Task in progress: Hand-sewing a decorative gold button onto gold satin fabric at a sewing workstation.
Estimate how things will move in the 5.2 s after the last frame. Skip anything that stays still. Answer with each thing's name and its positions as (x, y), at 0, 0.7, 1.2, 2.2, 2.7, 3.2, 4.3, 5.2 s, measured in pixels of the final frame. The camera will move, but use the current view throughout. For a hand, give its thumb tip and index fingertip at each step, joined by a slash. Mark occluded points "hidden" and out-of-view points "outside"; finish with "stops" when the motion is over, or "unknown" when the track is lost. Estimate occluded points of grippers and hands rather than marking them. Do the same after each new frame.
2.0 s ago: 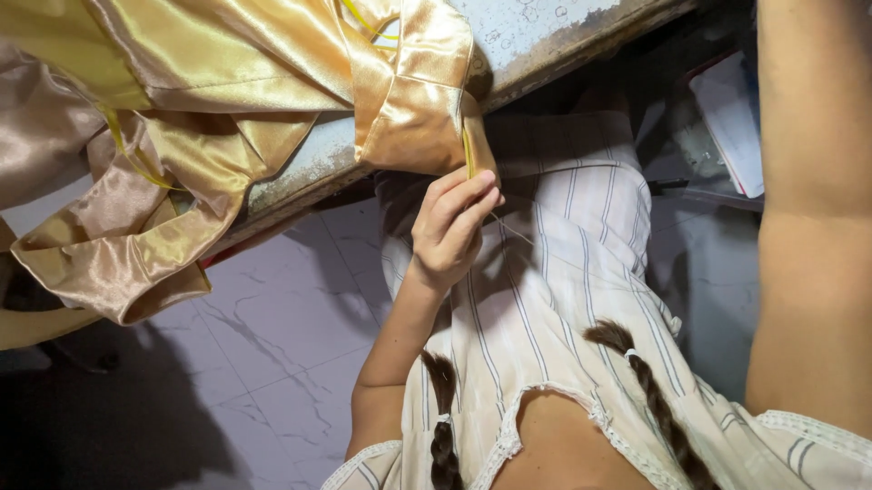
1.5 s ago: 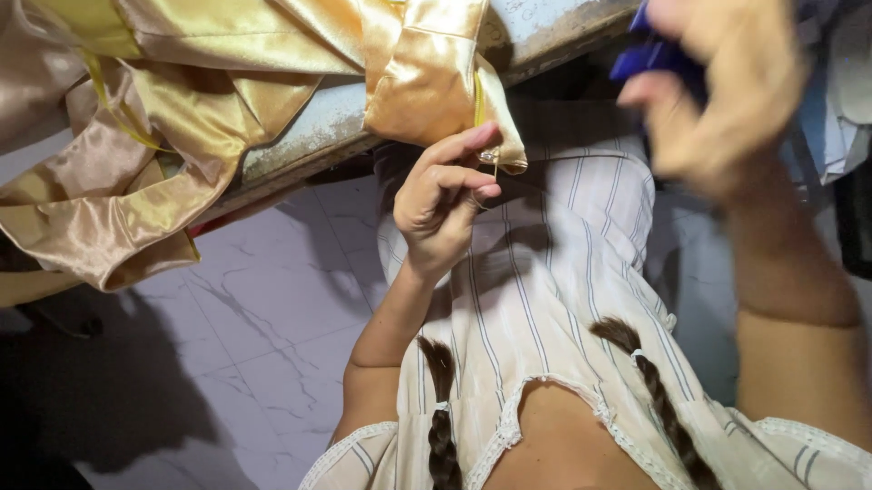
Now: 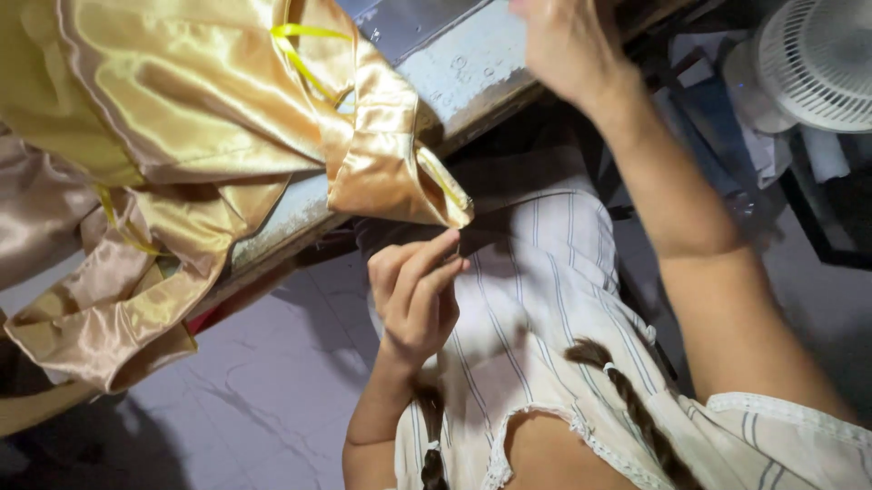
sewing needle with thread: (459, 249) (496, 241) (515, 250) (554, 270) (558, 262) (533, 275) (536, 289) (533, 265)
left hand: (458, 260)/(459, 262) (489, 235)/(493, 239) (471, 245)/(468, 254) (547, 281)/(542, 276) (534, 263)/(535, 267) (534, 282)/(522, 272) (531, 299)/(507, 319) (504, 303)/(488, 322)
right hand: (519, 8)/(528, 18) (498, 238)/(496, 234) (685, 416)/(695, 416) (588, 268)/(575, 281) (588, 268)/(597, 299) (547, 285)/(541, 288) (558, 275)/(538, 274) (559, 241)/(549, 243)

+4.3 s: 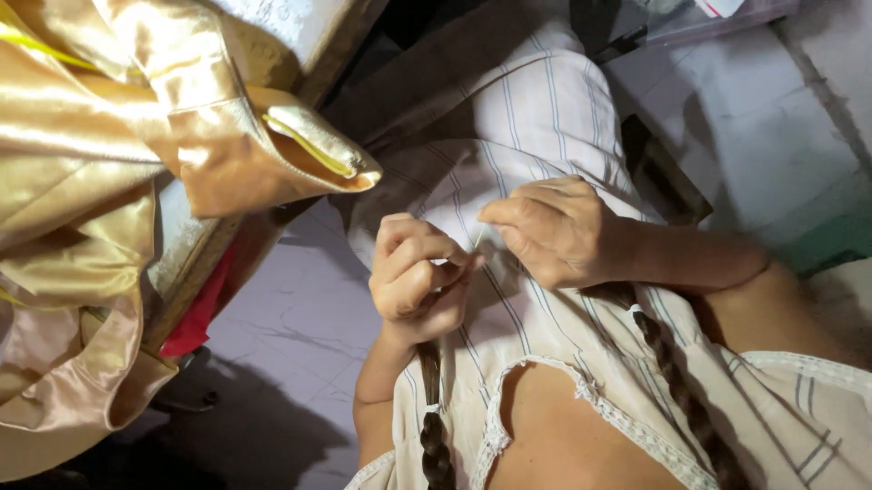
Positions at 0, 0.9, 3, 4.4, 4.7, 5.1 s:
gold satin garment: (102, 177) (102, 177) hidden hidden outside outside
sewing needle with thread: (480, 238) (469, 210) hidden hidden hidden hidden
left hand: (475, 253)/(455, 281) (441, 271)/(428, 297) unknown
right hand: (502, 216)/(479, 219) (500, 164)/(488, 170) unknown

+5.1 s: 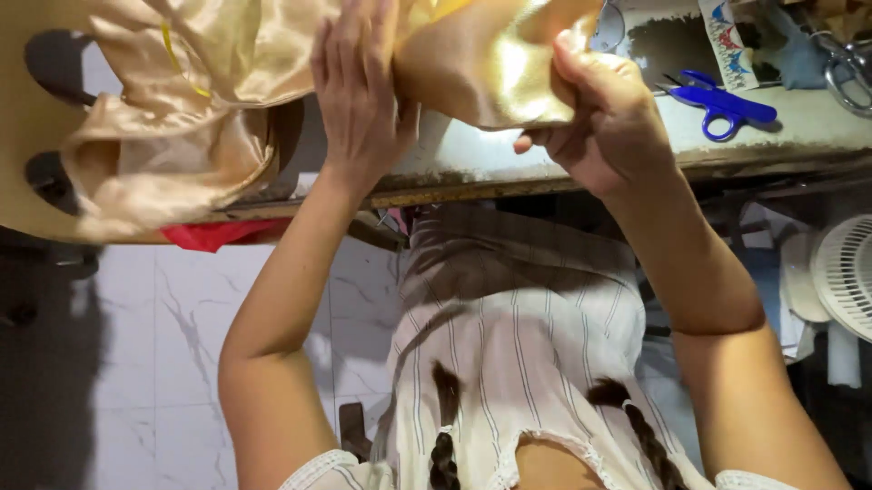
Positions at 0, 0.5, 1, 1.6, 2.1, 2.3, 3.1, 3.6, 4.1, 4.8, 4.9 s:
gold satin garment: (286, 75) (303, 89) (314, 68) (352, 55) (359, 56) (352, 59) (320, 90) (331, 84) (335, 82) (310, 94) (303, 97)
left hand: (411, 73)/(380, 16) (410, 169)/(432, 182) (436, 119)/(439, 132) (497, 105)/(492, 90) (531, 167)/(525, 158) (524, 153)/(525, 152) (528, 155)/(527, 168) (538, 161)/(530, 151) (526, 140)/(523, 137) (543, 153)/(551, 137) (538, 151)/(544, 139)
right hand: (564, 41)/(524, 59) (597, 57)/(574, 71) (578, 79)/(578, 66) (537, 123)/(538, 131) (542, 162)/(533, 170) (542, 159)/(529, 163) (538, 165)/(532, 167) (535, 167)/(527, 168) (542, 164)/(533, 169) (543, 165)/(534, 178) (544, 164)/(530, 178)

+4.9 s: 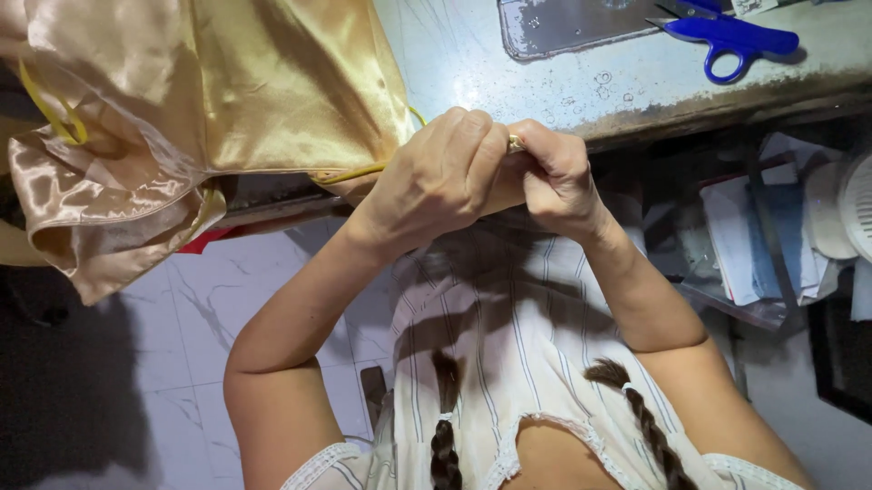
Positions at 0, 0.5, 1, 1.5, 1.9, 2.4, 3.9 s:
gold satin garment: (204, 116) (195, 128) (208, 101) (215, 95) (216, 103) (221, 105) (217, 111)
left hand: (496, 146)/(503, 128) (447, 160)/(466, 146) (503, 136)/(493, 134) (508, 79)/(492, 89) (505, 80)/(490, 87) (504, 82)/(491, 90) (491, 96)/(484, 99)
right hand: (515, 145)/(501, 162) (514, 146)/(495, 162) (507, 138)/(494, 152) (541, 11)/(548, 18) (559, 13)/(565, 25) (542, 21)/(550, 12) (487, 85)/(446, 66)

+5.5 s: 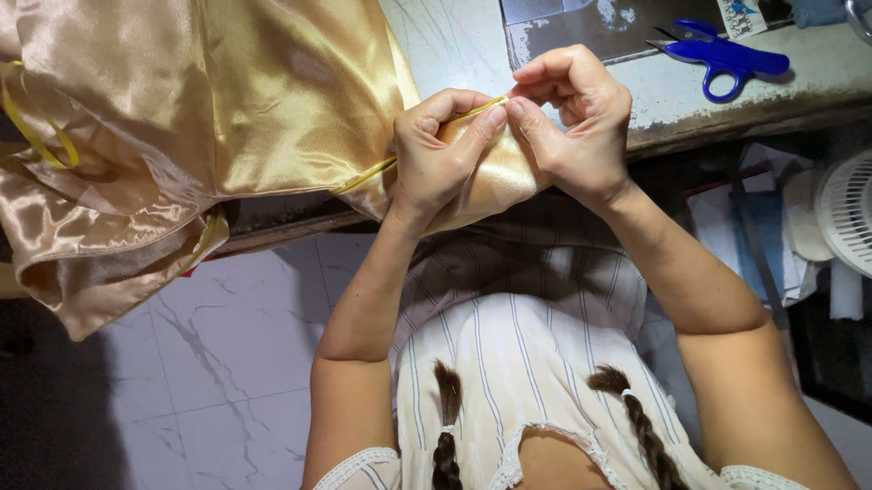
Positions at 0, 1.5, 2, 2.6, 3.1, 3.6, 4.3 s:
gold satin garment: (215, 136) (226, 111) (234, 114) (235, 115) (235, 117) (227, 122) (223, 122)
sewing needle with thread: (510, 97) hidden (598, 124) (516, 124) stops
left hand: (501, 110)/(498, 110) (504, 106)/(496, 102) (494, 118)/(489, 118) (492, 122)/(488, 121) (494, 122)/(491, 124) (499, 131)/(497, 129) (501, 128)/(500, 131)

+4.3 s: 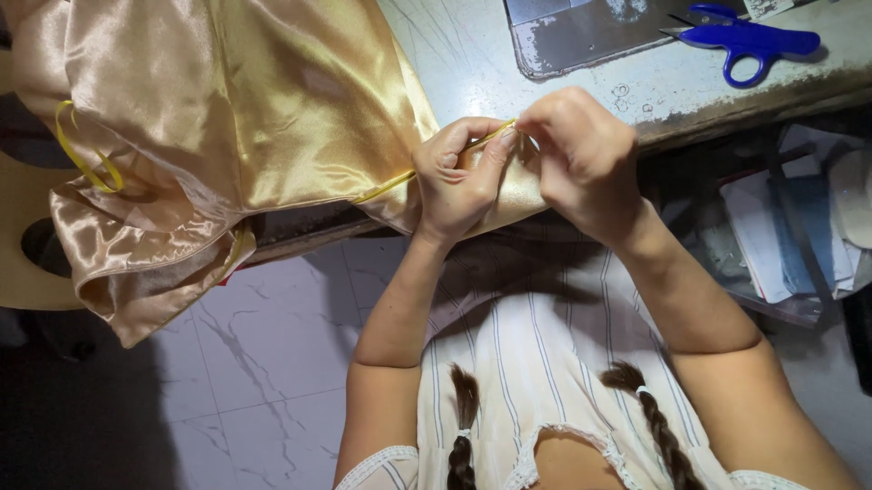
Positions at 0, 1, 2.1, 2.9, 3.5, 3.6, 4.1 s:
gold satin garment: (234, 143) (245, 137) (252, 127) (248, 136) stops
sewing needle with thread: (519, 127) (660, 105) (539, 140) (529, 141) (527, 139) (528, 140) (535, 138)
right hand: (536, 115)/(526, 124) (660, 89)/(687, 145) (561, 123)/(547, 135) (540, 123)/(541, 141) (538, 120)/(538, 138) (539, 120)/(538, 137) (548, 124)/(557, 137)

